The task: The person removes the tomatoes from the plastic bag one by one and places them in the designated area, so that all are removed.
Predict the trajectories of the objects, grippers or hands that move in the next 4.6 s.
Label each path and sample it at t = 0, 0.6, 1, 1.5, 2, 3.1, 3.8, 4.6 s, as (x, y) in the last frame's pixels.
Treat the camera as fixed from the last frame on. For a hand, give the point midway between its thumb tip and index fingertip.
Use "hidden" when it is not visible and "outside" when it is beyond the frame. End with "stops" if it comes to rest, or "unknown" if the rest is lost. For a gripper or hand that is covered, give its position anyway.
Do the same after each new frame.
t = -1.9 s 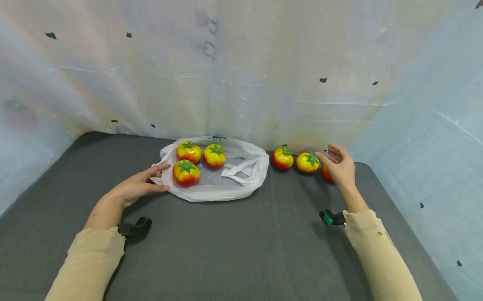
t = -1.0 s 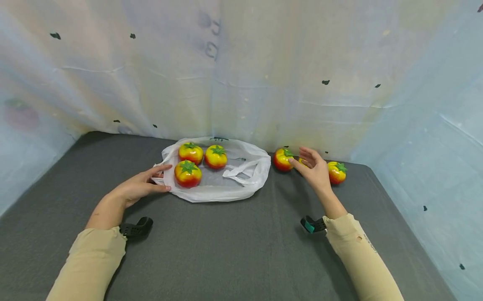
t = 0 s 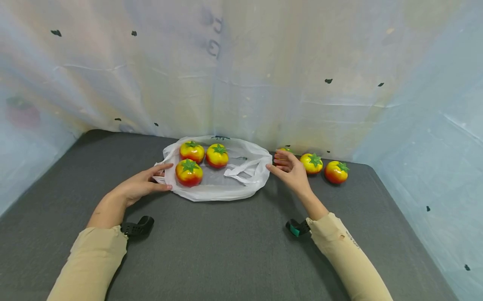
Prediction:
right hand: (269, 159) (260, 160) (254, 161) (244, 159) (237, 157) (221, 157) (218, 153) (215, 154)

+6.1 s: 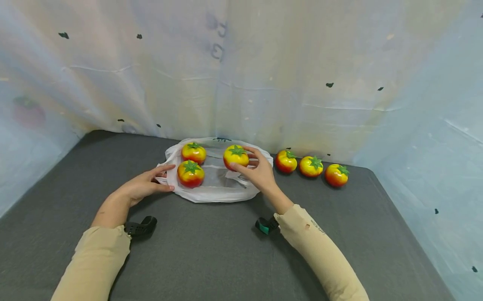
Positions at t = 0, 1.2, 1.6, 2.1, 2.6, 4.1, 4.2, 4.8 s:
red and yellow tomato: (236, 157) (259, 164) (270, 166) (279, 168) (284, 173) (290, 181) stops
right hand: (234, 156) (258, 161) (268, 164) (277, 166) (284, 171) (287, 178) (288, 178) (295, 168)

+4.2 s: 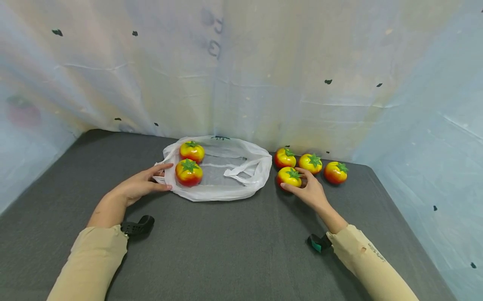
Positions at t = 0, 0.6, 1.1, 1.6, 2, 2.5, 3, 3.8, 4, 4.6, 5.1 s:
right hand: (287, 176) (293, 166) (289, 157) (275, 152) (259, 150) (238, 152) (223, 155) (199, 162) (193, 167) (187, 172) (187, 173)

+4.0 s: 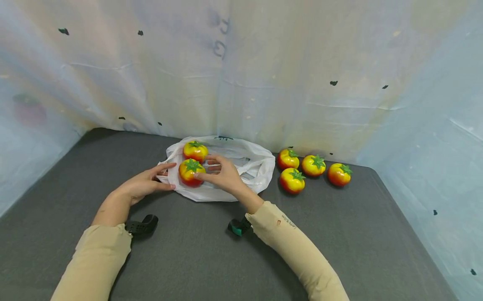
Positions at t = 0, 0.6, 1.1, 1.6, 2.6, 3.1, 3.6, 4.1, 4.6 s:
red and yellow tomato: (192, 172) (192, 172) (192, 173) (197, 172) (220, 165) (228, 163) (240, 161) (252, 160) (268, 158)
right hand: (197, 167) (190, 172) (190, 173) (195, 173) (220, 165) (228, 163) (240, 162) (253, 160) (269, 158)

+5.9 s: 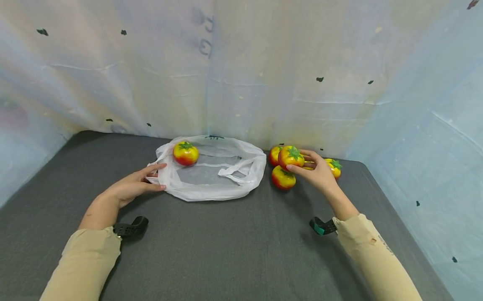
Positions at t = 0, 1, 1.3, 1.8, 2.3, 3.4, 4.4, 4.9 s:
red and yellow tomato: (291, 158) (305, 164) (308, 171) (307, 178) stops
right hand: (291, 158) (306, 165) (308, 170) (307, 178) (307, 178) (311, 169) (301, 155) (288, 154)

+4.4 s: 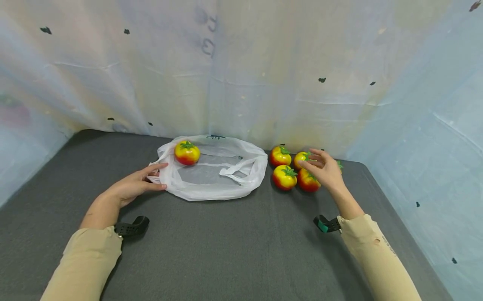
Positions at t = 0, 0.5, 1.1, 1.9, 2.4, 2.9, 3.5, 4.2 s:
right hand: (302, 155) (290, 154) (273, 154) (256, 154) (244, 156) (231, 154) (214, 152) (200, 152)

